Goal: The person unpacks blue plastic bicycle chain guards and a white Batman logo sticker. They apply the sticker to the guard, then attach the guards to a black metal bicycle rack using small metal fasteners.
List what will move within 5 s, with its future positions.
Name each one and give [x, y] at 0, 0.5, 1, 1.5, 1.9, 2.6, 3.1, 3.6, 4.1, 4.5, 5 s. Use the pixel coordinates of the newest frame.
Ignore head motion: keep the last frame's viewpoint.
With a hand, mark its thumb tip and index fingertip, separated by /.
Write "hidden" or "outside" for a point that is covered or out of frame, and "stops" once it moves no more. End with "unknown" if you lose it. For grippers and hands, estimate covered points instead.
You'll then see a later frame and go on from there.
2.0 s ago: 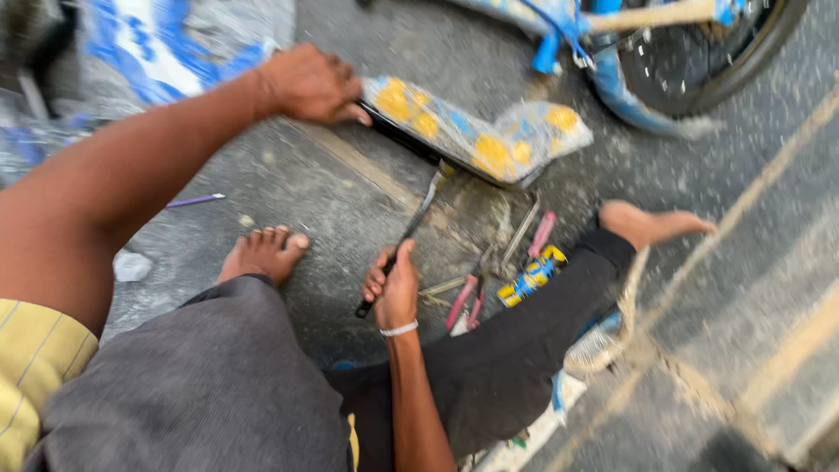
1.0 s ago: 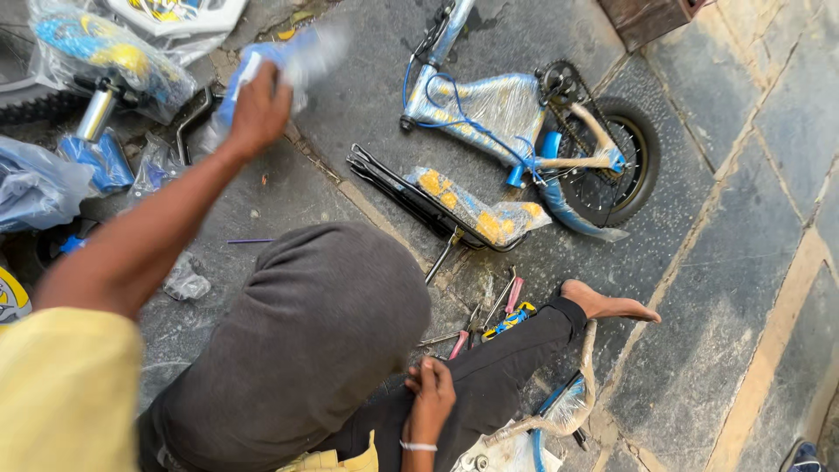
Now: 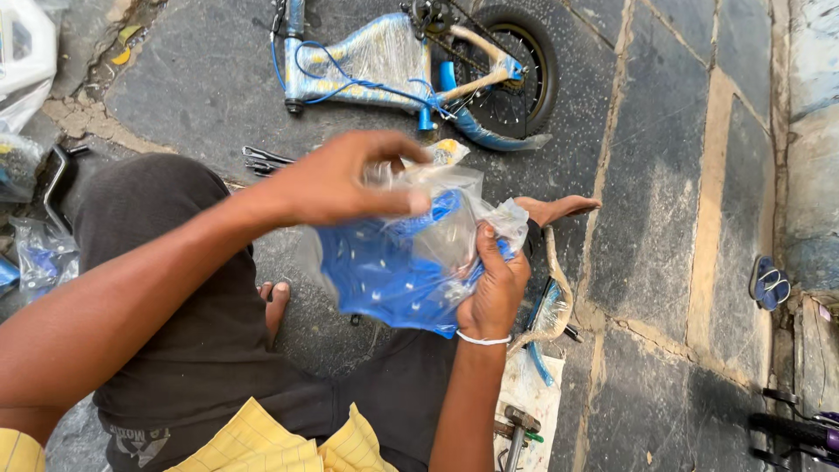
large clear plastic bag: [426, 249] [416, 252] [435, 241] [395, 206] [360, 219] [442, 217] [389, 173] hidden hidden hidden hidden
blue bat-shaped plastic guard: [391, 275] [360, 289] [398, 286] [402, 307] [372, 307] [322, 306] [341, 247] [341, 247] [309, 235] [268, 247] [343, 138]
left hand: [407, 183]/[413, 170] [413, 144]/[395, 144] [434, 122]/[436, 119] [334, 66]/[337, 59] [323, 66]/[328, 76] [441, 151]/[440, 189] [358, 169]/[358, 166] [234, 223]/[230, 195] [72, 253]/[37, 205] [268, 235]/[299, 197] [349, 159]/[340, 152]
right hand: [488, 227]/[486, 216] [455, 265]/[451, 248] [483, 290]/[468, 288] [524, 375]/[501, 364] [490, 368]/[464, 369] [349, 314]/[347, 278] [385, 299]/[389, 287] [398, 297]/[401, 286] [328, 253]/[346, 250] [345, 273]/[343, 257] [434, 181]/[450, 157]

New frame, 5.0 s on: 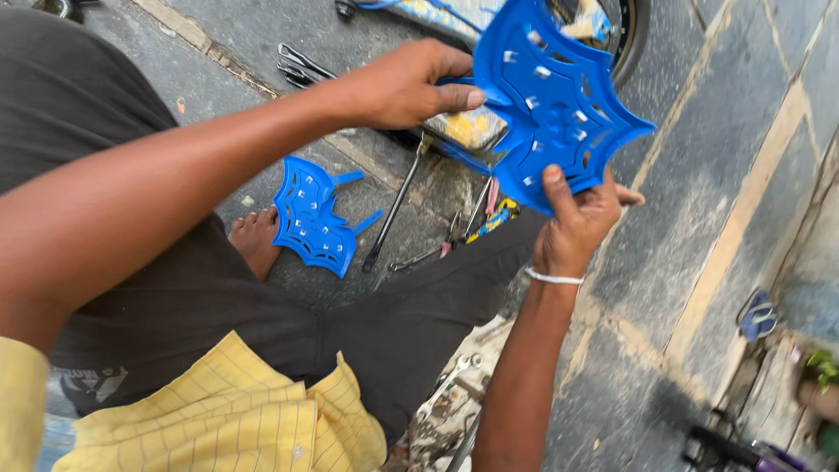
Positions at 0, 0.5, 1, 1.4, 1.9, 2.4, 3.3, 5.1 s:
black metal rack with wrapped yellow seat: [433, 128] [421, 121] [420, 129] [422, 127] [421, 134] [422, 137] [424, 138] [392, 136]
blue bat-shaped plastic guard: [557, 108] [467, 61] [469, 59] [461, 61] [443, 64] [441, 57] [428, 70] [475, 115]
left hand: [466, 108]/[454, 93] [382, 111]/[383, 100] [379, 111]/[377, 88] [401, 104]/[411, 72] [399, 110]/[404, 88] [402, 108]/[409, 85] [405, 108]/[405, 85] [434, 168]/[436, 151]
right hand: [553, 166]/[579, 143] [509, 113]/[513, 98] [510, 109]/[517, 97] [506, 115]/[512, 104] [498, 114]/[504, 105] [499, 110]/[503, 99] [494, 114]/[500, 99] [465, 130]/[465, 131]

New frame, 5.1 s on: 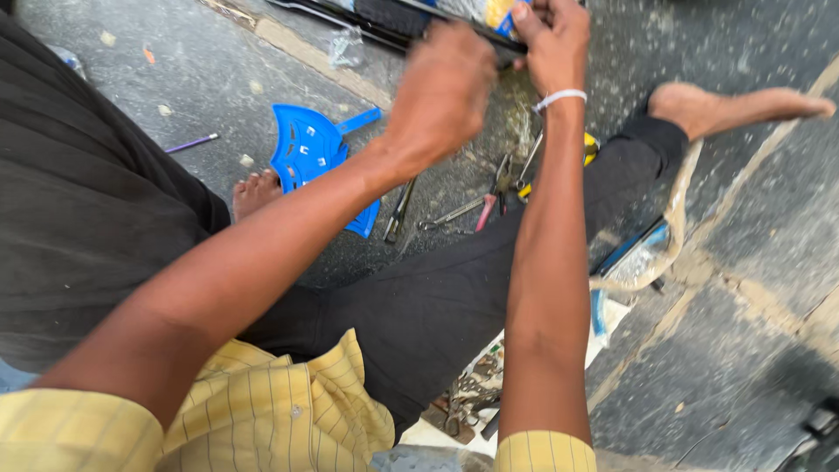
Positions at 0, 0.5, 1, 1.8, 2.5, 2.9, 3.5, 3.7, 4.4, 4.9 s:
black metal rack with wrapped yellow seat: [426, 20] [447, 38] [450, 31] [452, 7] outside outside outside outside [468, 14] [468, 14]
blue bat-shaped plastic guard: [509, 16] hidden hidden outside outside outside outside outside outside outside
small clear fastener packet: [345, 49] [345, 49] [345, 49] [345, 49] [345, 49] [345, 49] [345, 49] [345, 49] [369, 40] [490, 168]
left hand: [468, 84]/[471, 57] [479, 131]/[495, 61] [507, 93]/[498, 50] [512, 39]/[508, 37] [509, 61]/[514, 67] [406, 21]/[399, 8] outside outside [370, 41]/[352, 6] [455, 182]/[444, 170]
right hand: [521, 8]/[521, 10] [519, 25]/[520, 28] [530, 14]/[538, 25] outside/[536, 2] outside/[527, 5] outside/[526, 5] outside outside [500, 144]/[524, 136] [513, 256]/[527, 213]

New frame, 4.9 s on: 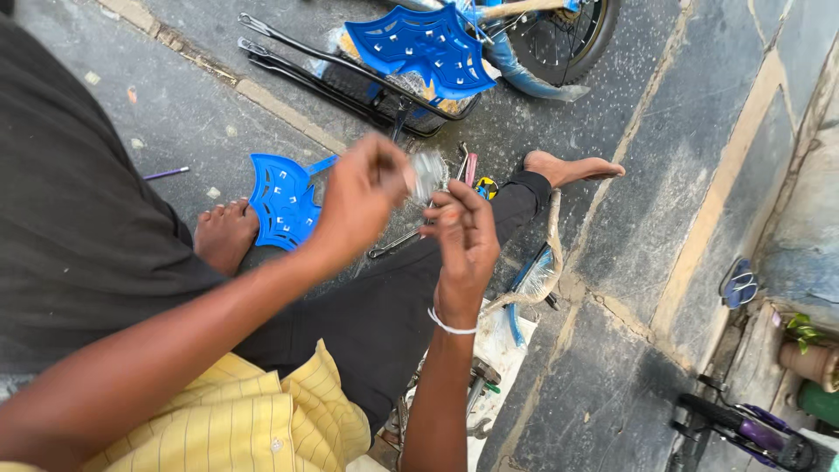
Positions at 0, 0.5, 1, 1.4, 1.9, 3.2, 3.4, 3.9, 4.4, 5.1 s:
small clear fastener packet: [426, 176] [417, 261] [410, 273] [396, 270] [406, 268] [395, 266] [394, 267] [392, 272] stops
left hand: [405, 178]/[398, 170] [394, 267]/[395, 245] [384, 282]/[385, 272] [372, 246]/[375, 251] [384, 261]/[390, 266] [354, 235]/[383, 258] [355, 236]/[383, 257] [359, 239]/[385, 258] [373, 249]/[385, 265] [365, 240]/[380, 264]
right hand: [445, 217]/[451, 193] [415, 275]/[428, 254] [410, 289]/[408, 272] [396, 290]/[390, 299] [411, 273]/[411, 268] [386, 268]/[389, 273] [381, 271]/[383, 271] [386, 273]/[387, 267] [387, 271]/[395, 257] [391, 276]/[396, 271]

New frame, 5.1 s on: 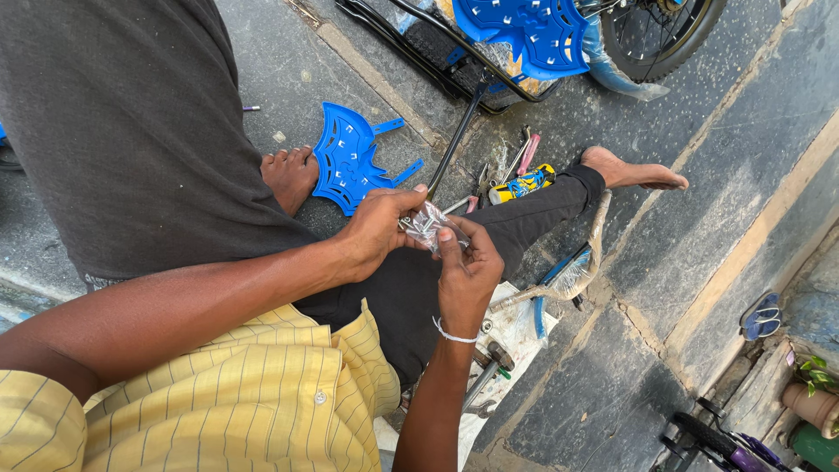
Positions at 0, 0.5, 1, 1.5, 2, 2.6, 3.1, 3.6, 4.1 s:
small clear fastener packet: [430, 226] [438, 231] [449, 234] [454, 221] [459, 221] hidden hidden hidden hidden
left hand: [421, 186]/[430, 214] [440, 224]/[444, 221] [431, 230]/[440, 225] [438, 204]/[440, 218] [437, 204]/[444, 220] [437, 206]/[467, 208] [447, 250]/[485, 170] [448, 240]/[488, 174] [459, 238]/[503, 179]
right hand: [442, 227]/[445, 224] [455, 231]/[463, 219] [467, 227]/[478, 219] [451, 227]/[451, 223] [452, 225]/[446, 223] [464, 216]/[443, 190] [474, 227]/[460, 193] [475, 230]/[458, 191] [498, 249]/[464, 199]

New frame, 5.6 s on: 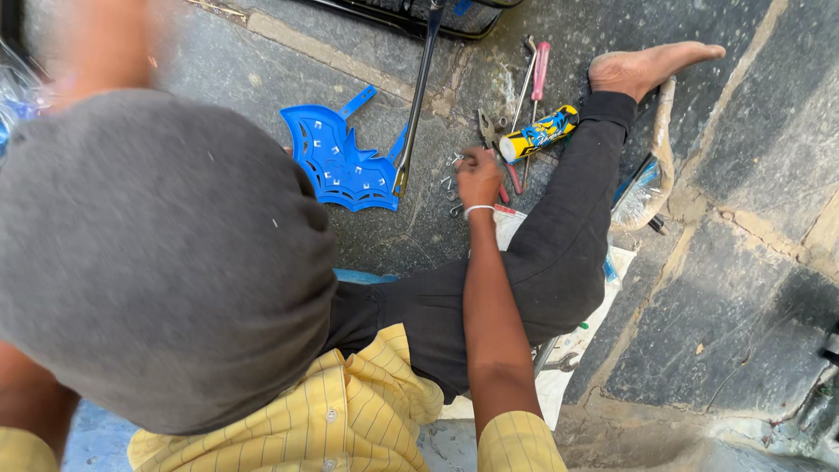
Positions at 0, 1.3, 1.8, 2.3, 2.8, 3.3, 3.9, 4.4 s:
black metal rack with wrapped yellow seat: [426, 16] outside outside outside outside outside outside outside
blue bat-shaped plastic guard: outside outside outside [445, 44] [436, 25] outside outside outside
left hand: [329, 169]/[326, 126] outside outside outside [393, 27]/[404, 17] outside outside outside
right hand: [468, 164]/[466, 154] outside outside [446, 79]/[436, 48] [485, 38]/[473, 9] outside outside outside

